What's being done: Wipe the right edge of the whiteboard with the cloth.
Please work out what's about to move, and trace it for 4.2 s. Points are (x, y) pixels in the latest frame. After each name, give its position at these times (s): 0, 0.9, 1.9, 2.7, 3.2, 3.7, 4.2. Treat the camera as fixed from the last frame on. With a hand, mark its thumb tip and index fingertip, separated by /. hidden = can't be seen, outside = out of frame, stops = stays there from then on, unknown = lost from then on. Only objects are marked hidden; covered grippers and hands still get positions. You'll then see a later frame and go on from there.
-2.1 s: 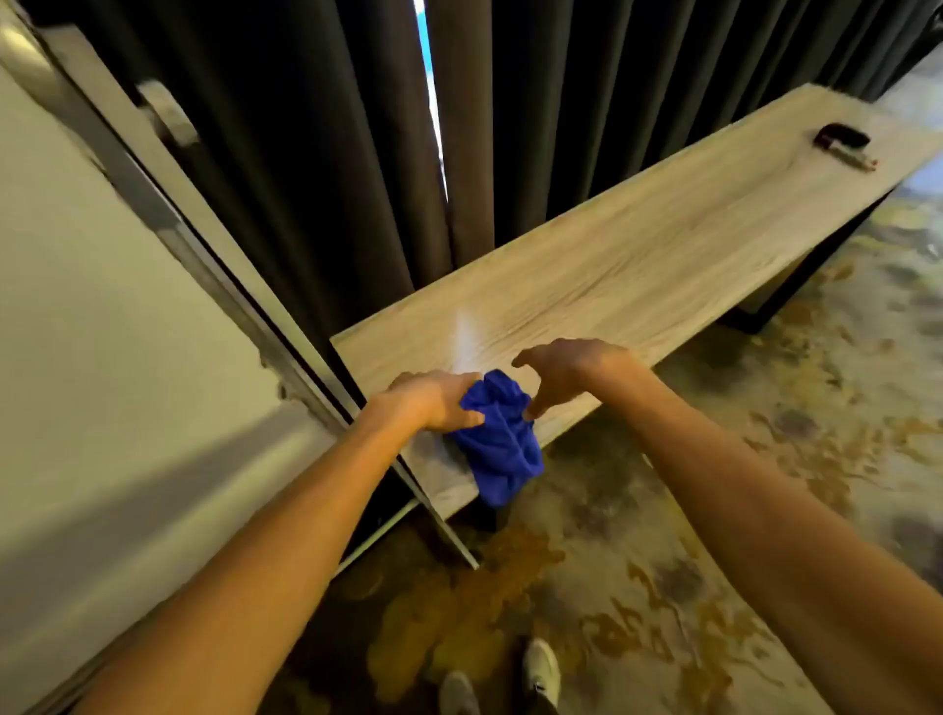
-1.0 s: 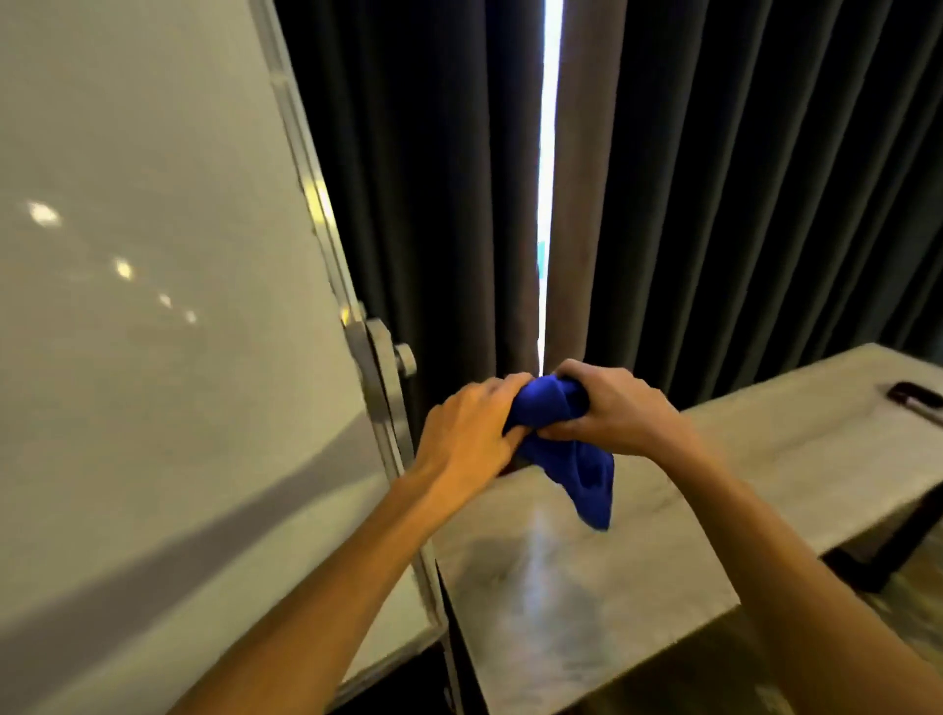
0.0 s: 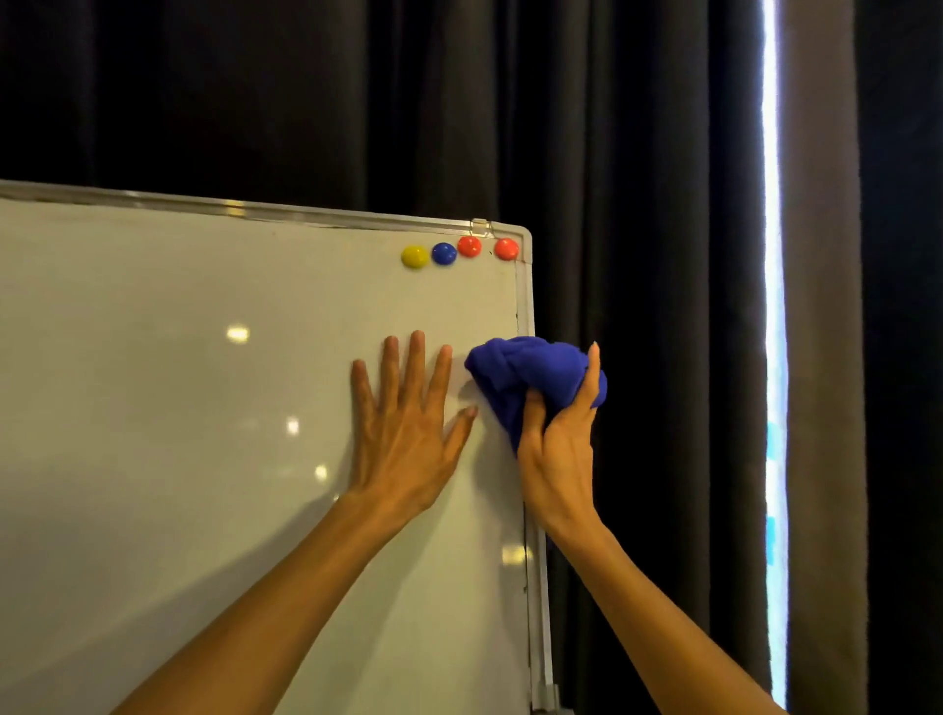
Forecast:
blue cloth: (530, 377) (512, 348) (506, 338) (493, 460) (495, 665) (514, 635) outside
left hand: (466, 405)/(436, 339) (465, 387)/(448, 325) (460, 400)/(442, 339) (471, 463)/(444, 378) (460, 550)/(438, 470) (466, 695)/(441, 593) outside/(438, 662)
right hand: (532, 387)/(583, 338) (511, 338)/(532, 321) (505, 331)/(523, 316) (482, 395)/(522, 366) (477, 669)/(539, 587) (512, 621)/(543, 552) outside

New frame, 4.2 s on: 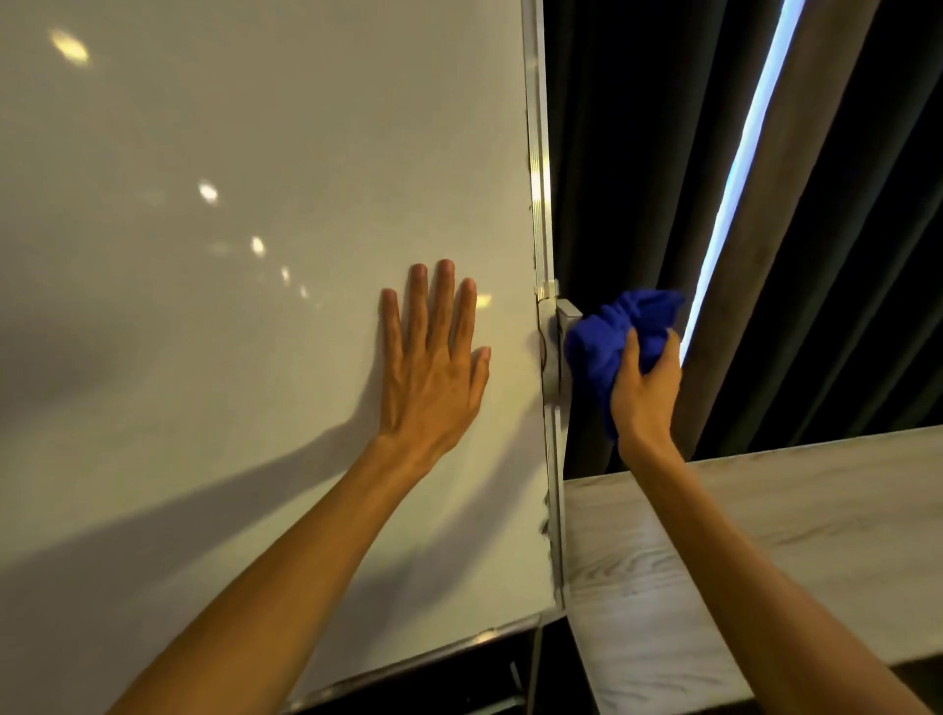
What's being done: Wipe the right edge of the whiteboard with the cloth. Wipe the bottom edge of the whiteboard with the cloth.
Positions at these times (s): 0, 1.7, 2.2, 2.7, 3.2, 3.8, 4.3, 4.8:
blue cloth: (613, 339) (552, 562) (545, 528) (501, 623) (456, 650) outside outside outside
left hand: (490, 342)/(461, 272) (499, 441)/(485, 375) (471, 504)/(475, 444) (429, 541)/(449, 486) (352, 610)/(381, 557) (193, 674)/(223, 623) outside/(66, 668) (34, 713)/(70, 663)
right hand: (628, 336)/(647, 321) (573, 535)/(557, 563) (560, 510)/(550, 520) (526, 616)/(513, 616) (480, 638)/(474, 636) (287, 706)/(288, 692) outside (189, 703)/outside

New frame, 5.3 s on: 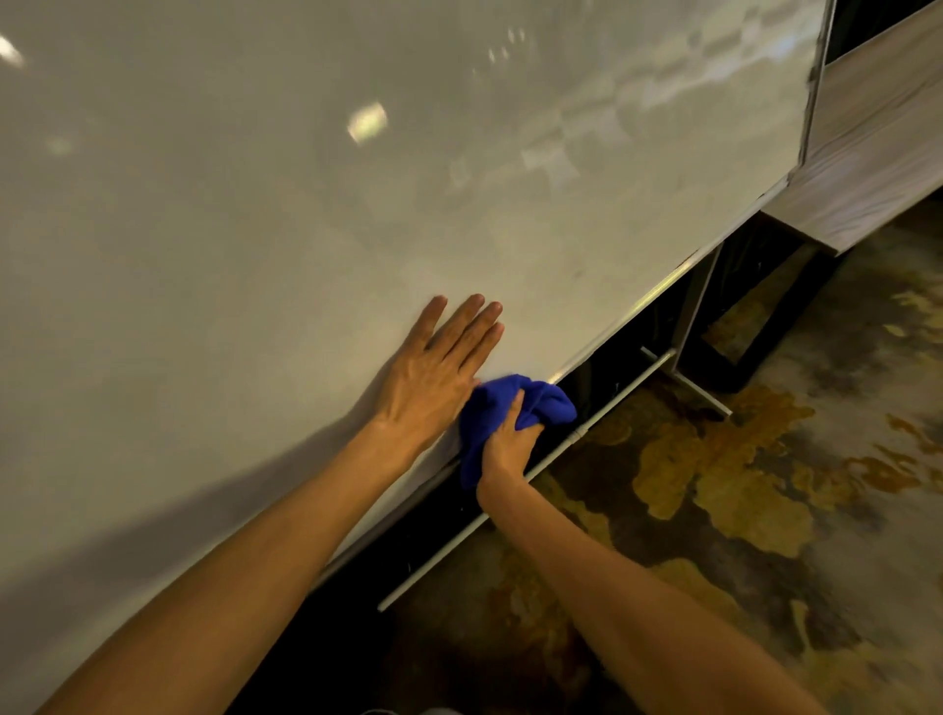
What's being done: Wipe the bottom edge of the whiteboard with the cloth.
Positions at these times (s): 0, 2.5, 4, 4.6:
blue cloth: (501, 416) (273, 677) outside outside
left hand: (485, 374)/(501, 310) outside outside outside
right hand: (520, 396)/(533, 409) (248, 689)/(270, 654) outside outside

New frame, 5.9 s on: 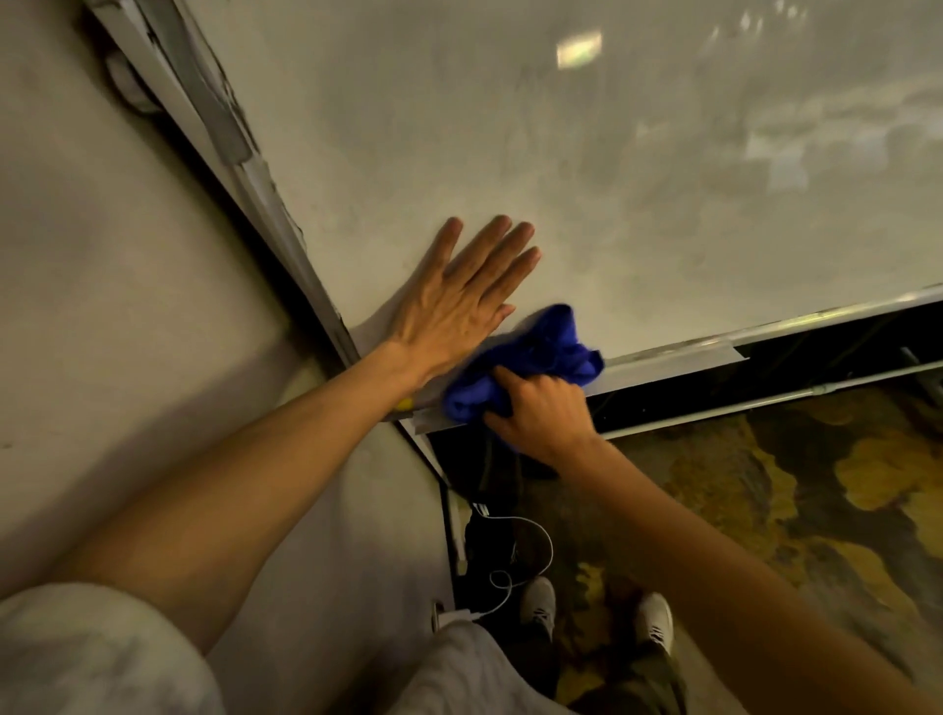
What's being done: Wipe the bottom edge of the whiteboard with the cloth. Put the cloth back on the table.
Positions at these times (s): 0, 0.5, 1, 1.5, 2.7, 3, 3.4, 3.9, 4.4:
blue cloth: (526, 361) (545, 362) (642, 343) (499, 374) outside outside outside outside outside
left hand: (518, 303)/(538, 239) (509, 306)/(528, 242) (516, 307)/(538, 244) (508, 312)/(532, 245) outside outside outside outside outside
right hand: (482, 411)/(491, 377) (499, 400)/(516, 380) (596, 377)/(615, 356) (455, 417)/(464, 387) outside outside outside outside outside

